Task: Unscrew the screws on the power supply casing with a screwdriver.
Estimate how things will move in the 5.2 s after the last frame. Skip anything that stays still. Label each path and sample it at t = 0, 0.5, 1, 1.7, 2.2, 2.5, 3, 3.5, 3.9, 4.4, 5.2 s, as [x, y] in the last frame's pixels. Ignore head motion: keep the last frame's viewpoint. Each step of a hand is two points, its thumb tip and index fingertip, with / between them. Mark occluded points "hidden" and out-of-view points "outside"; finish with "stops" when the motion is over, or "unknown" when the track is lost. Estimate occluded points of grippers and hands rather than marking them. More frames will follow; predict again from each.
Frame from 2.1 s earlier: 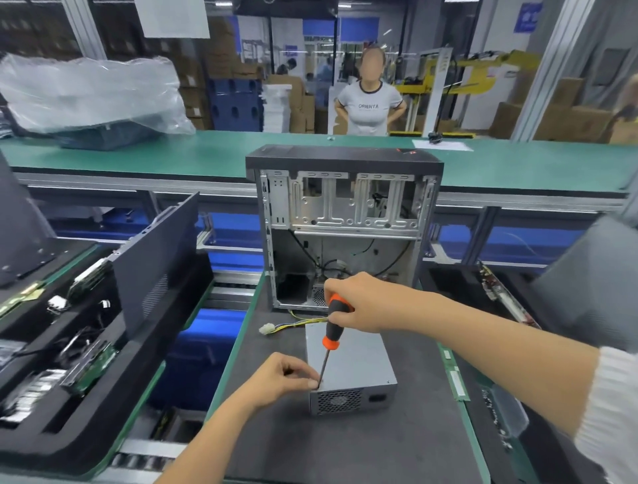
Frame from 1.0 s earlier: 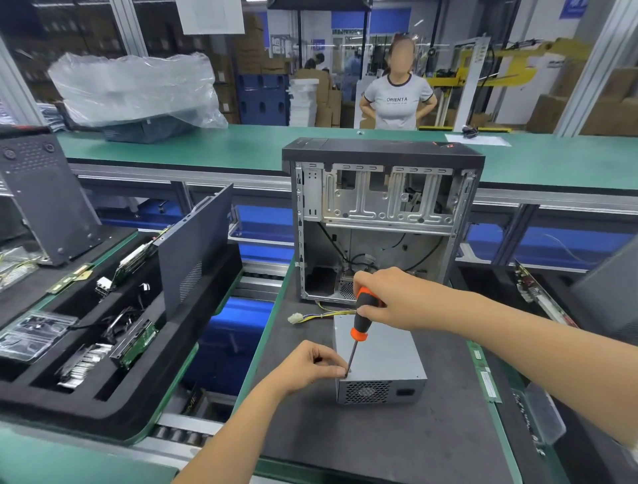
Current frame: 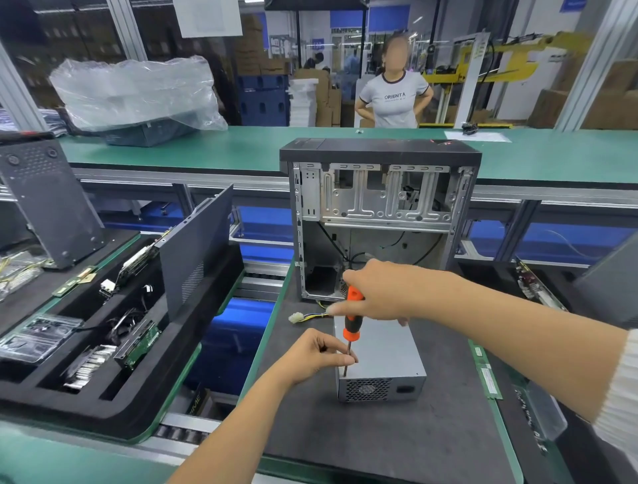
orange and black screwdriver: [351, 332] [349, 334] [347, 333] [345, 333] [349, 333] [349, 331] [352, 331] [351, 329] [349, 329] [354, 330] [359, 317]
left hand: [362, 358]/[361, 357] [360, 345]/[362, 345] [360, 342]/[359, 345] [360, 344]/[358, 345] [363, 343]/[360, 345] [362, 342]/[360, 344] [362, 344]/[358, 342] [363, 342]/[360, 343] [363, 342]/[359, 343] [362, 342]/[358, 341] [346, 359]/[345, 348]
right hand: [329, 313]/[359, 297] [327, 312]/[352, 298] [333, 302]/[341, 291] [334, 302]/[348, 290] [347, 325]/[321, 294] [355, 319]/[327, 301] [329, 308]/[351, 277] [345, 300]/[344, 292] [355, 311]/[327, 290] [334, 318]/[329, 277] [346, 290]/[367, 279]

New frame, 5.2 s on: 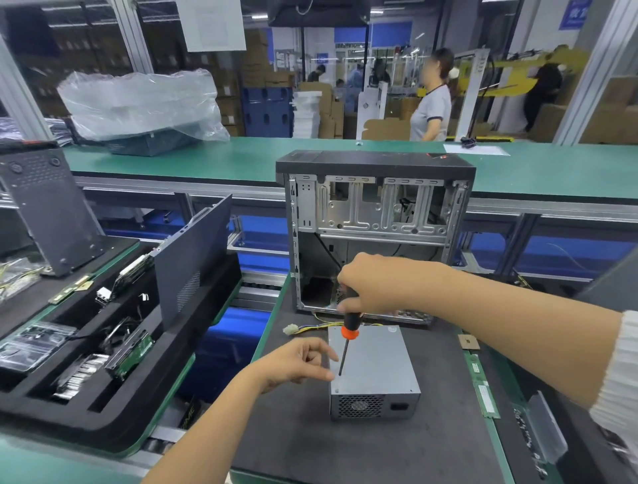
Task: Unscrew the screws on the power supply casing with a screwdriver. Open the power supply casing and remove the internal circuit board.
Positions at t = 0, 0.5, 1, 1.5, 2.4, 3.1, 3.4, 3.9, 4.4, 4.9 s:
orange and black screwdriver: [350, 331] [366, 321] [370, 339] [356, 338] [427, 351] [431, 377] [431, 377] [428, 366] [438, 377] [437, 360]
grey metal power supply cover: [373, 360] [373, 360] [373, 360] [373, 360] [373, 360] [372, 359] [373, 359] [374, 355] [376, 352] [378, 340]
power supply body with fan grille: [375, 406] [375, 406] [375, 406] [375, 406] [375, 406] [375, 406] [375, 406] [375, 401] [375, 390] [368, 367]
left hand: [337, 374]/[337, 362] [344, 389]/[334, 380] [345, 379]/[331, 378] [340, 376]/[327, 379] [319, 355]/[322, 356] [328, 328]/[325, 351] [333, 327]/[328, 351] [331, 321]/[329, 343] [342, 333]/[333, 353] [341, 320]/[332, 339]
right hand: [337, 304]/[359, 292] [355, 291]/[380, 287] [353, 308]/[373, 300] [329, 317]/[361, 308] [397, 321]/[401, 322] [396, 350]/[411, 351] [395, 350]/[408, 348] [393, 340]/[404, 338] [403, 352]/[413, 348] [402, 338]/[411, 334]

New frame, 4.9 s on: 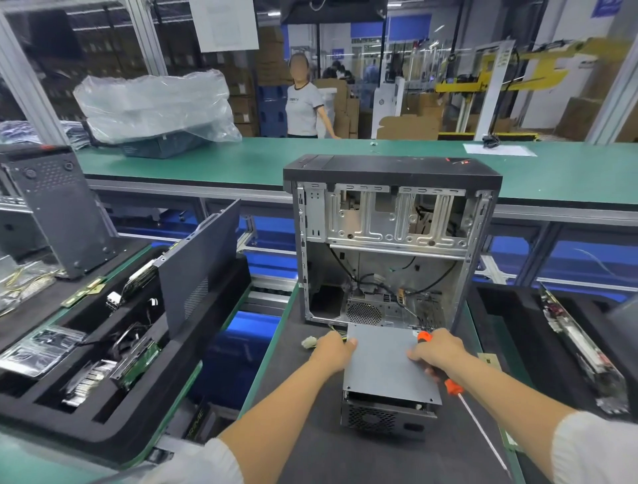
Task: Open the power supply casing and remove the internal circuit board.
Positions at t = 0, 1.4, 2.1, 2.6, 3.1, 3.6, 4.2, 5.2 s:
orange and black screwdriver: [455, 386] [350, 429] [424, 420] [479, 443] [480, 433] [480, 432] [479, 430] [480, 427]
grey metal power supply cover: [390, 362] [286, 383] [300, 376] [332, 366] [317, 377] [307, 356] [319, 354] [318, 356]
power supply body with fan grille: [389, 415] [389, 415] [369, 386] [429, 402] stops
left hand: [351, 337]/[341, 356] [247, 363]/[236, 371] [258, 367]/[254, 376] [286, 355]/[287, 361] [278, 350]/[273, 358] [265, 349]/[262, 355] [285, 340]/[273, 347] [293, 419]/[316, 421]
right hand: [415, 359]/[426, 355] [325, 386]/[329, 356] [377, 415]/[371, 395] [426, 429]/[415, 414] [420, 419]/[413, 408] [425, 422]/[415, 403] [427, 417]/[415, 405] [421, 418]/[412, 402]

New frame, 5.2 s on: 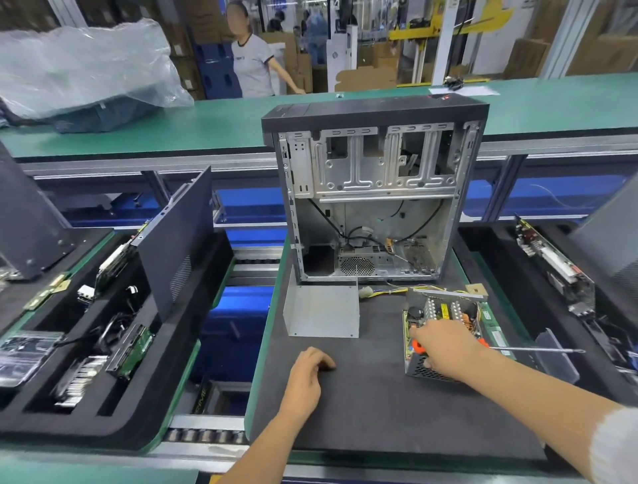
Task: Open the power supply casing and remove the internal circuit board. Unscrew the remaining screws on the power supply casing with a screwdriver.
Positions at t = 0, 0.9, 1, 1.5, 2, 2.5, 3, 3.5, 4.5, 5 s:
orange and black screwdriver: [482, 344] [484, 345] [484, 344] [487, 348] [493, 353] [459, 314] [470, 333] [456, 246] [415, 236] [410, 236]
power supply body with fan grille: [444, 327] [444, 327] [443, 326] [445, 330] [443, 331] [446, 343] [456, 345] [440, 327] [435, 321] [437, 319]
left hand: [308, 372]/[331, 370] [323, 375]/[336, 363] [324, 374]/[336, 361] [322, 368]/[335, 347] [318, 364]/[329, 353] [418, 365]/[413, 342] [423, 342]/[424, 330] [400, 283]/[408, 292] [388, 292]/[407, 286] [387, 292]/[406, 286]
right hand: [430, 347]/[418, 336] [430, 348]/[421, 336] [431, 349]/[422, 337] [424, 354]/[420, 334] [423, 357]/[428, 338] [448, 317]/[455, 311] [457, 353]/[474, 344] [433, 255]/[454, 258] [403, 184]/[408, 195] [397, 184]/[402, 194]

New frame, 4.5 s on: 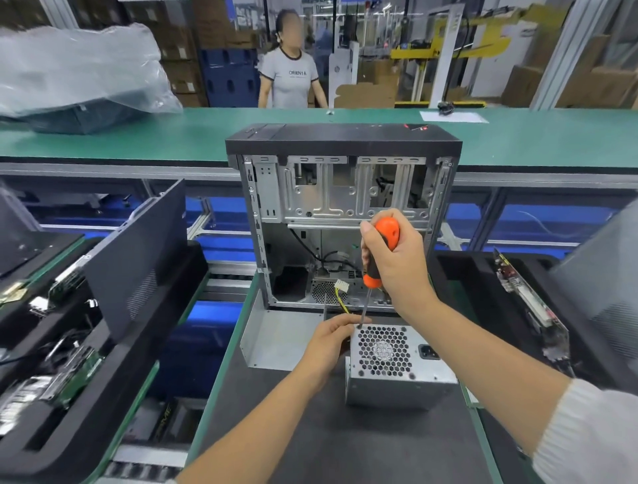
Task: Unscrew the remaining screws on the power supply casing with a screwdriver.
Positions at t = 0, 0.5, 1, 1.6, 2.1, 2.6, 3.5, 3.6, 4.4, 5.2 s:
orange and black screwdriver: [373, 279] [368, 279] [361, 276] [373, 279] [366, 280] [362, 279] [363, 276] stops
left hand: [351, 330]/[370, 325] [350, 330]/[370, 325] [364, 323]/[370, 322] [365, 325]/[369, 330] [364, 317]/[371, 321] [366, 312]/[373, 325] [368, 306]/[376, 320] [368, 305]/[374, 323] [369, 302]/[379, 312] [371, 306]/[377, 318]
right hand: [363, 223]/[368, 235] [357, 222]/[362, 233] [336, 232]/[368, 238] [339, 245]/[393, 239] [322, 249]/[381, 241] [323, 256]/[365, 245] [355, 265]/[340, 247] [336, 261]/[363, 233] [368, 247]/[347, 241] [359, 253]/[334, 233]

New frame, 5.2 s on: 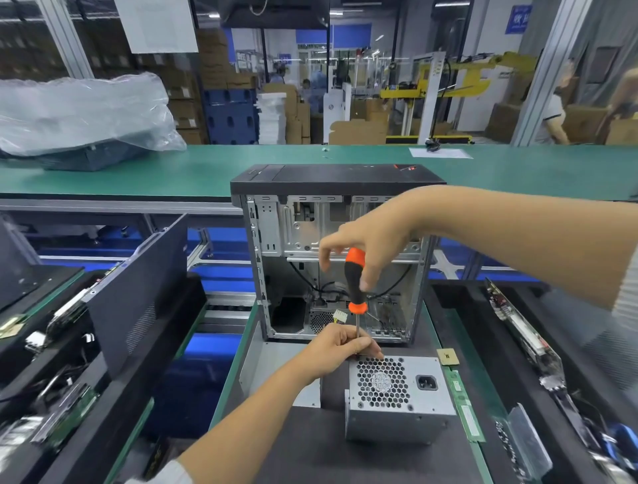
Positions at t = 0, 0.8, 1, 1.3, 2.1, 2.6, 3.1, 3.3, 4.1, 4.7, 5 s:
orange and black screwdriver: [358, 306] [404, 299] [416, 307] [417, 310] [414, 315] [412, 313] [407, 315] stops
left hand: [368, 337]/[375, 349] [366, 352]/[356, 348] [368, 328]/[357, 334] [373, 331]/[388, 330] [404, 345]/[404, 341] [405, 335]/[414, 329] [404, 337]/[415, 338] [406, 338]/[416, 343] [409, 336]/[414, 350] [405, 336]/[417, 344] [407, 336]/[417, 352]
right hand: [355, 287]/[331, 268] [392, 270]/[407, 263] [406, 277]/[416, 268] [407, 280]/[418, 270] [402, 289]/[416, 278] [415, 295]/[405, 287] [395, 290]/[399, 287] [391, 314]/[390, 286] [379, 274]/[419, 274] [392, 284]/[389, 280] [372, 287]/[426, 279]

